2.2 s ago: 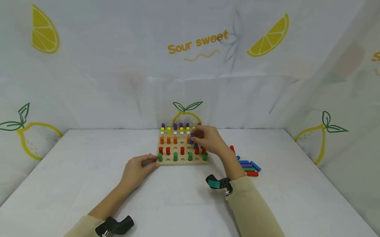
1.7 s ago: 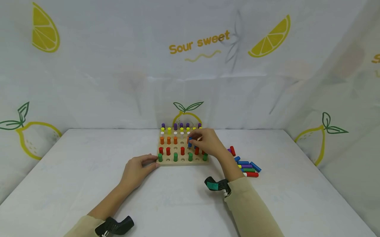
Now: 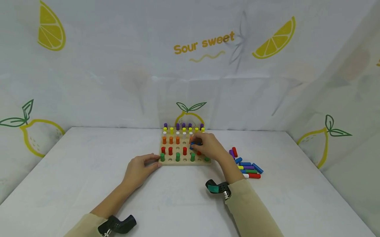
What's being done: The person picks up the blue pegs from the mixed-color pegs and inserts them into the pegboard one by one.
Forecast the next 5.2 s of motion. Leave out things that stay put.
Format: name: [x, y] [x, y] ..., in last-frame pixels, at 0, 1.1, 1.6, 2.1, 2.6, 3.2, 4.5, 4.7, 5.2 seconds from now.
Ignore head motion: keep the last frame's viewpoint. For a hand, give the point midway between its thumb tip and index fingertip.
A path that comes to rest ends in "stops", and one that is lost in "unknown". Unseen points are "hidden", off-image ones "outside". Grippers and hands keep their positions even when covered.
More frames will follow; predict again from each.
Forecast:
blue peg: [239, 160] [239, 160] [239, 160] [239, 160] [236, 161] [235, 160] [232, 150] [232, 148] [225, 140]
right hand: [195, 146] [210, 143] [232, 150] [240, 158] [240, 162] [239, 162] [236, 152] [236, 150] [228, 138]

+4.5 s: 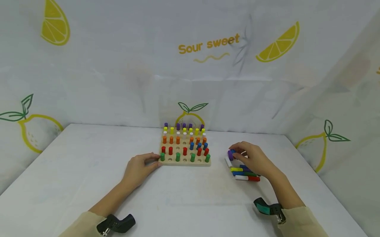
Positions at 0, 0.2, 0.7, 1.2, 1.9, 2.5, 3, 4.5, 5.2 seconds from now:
blue peg: [233, 151] [232, 150] [226, 141] [201, 132] [187, 132] [185, 140] [185, 143] stops
right hand: [236, 154] [237, 152] [229, 140] [203, 131] [190, 130] [187, 137] [187, 142] [198, 142] [245, 153]

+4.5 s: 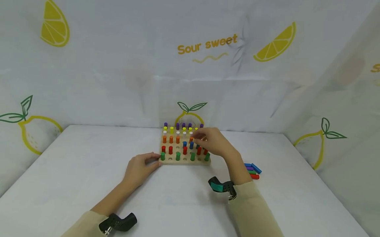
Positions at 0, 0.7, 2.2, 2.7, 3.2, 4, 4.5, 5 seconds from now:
blue peg: [256, 169] [256, 169] [255, 165] [253, 160] [235, 142] [193, 131] [177, 131] [177, 139]
right hand: [198, 141] [244, 151] [259, 167] [257, 161] [239, 144] [195, 129] [180, 129] [180, 137]

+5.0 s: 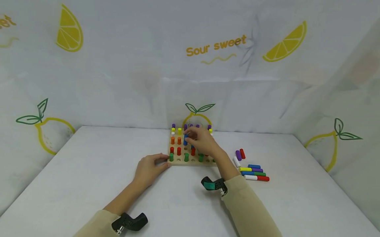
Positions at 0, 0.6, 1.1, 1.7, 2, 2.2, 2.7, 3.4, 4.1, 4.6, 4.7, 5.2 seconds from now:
right hand: [188, 138] [188, 143] [188, 143] [189, 146] [188, 147] [189, 145] [211, 146] [246, 155] [255, 158] [255, 163] stops

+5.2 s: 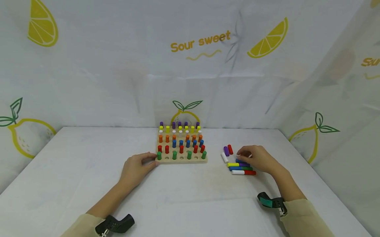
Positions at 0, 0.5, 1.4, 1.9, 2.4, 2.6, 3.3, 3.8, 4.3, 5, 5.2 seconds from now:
blue peg: [240, 161] [239, 157] [239, 150] [229, 147] [204, 135] [195, 132] [172, 131] [168, 135] [166, 141] stops
right hand: [242, 158] [242, 160] [240, 151] [231, 146] [207, 134] [197, 131] [174, 129] [170, 134] [169, 141] stops

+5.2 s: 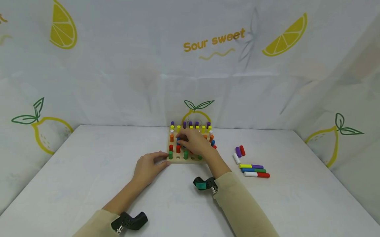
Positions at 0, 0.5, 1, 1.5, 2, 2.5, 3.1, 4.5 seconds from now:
right hand: [181, 141] [180, 142] [183, 143] [196, 135] [213, 135] [240, 144] [253, 165] [249, 166]

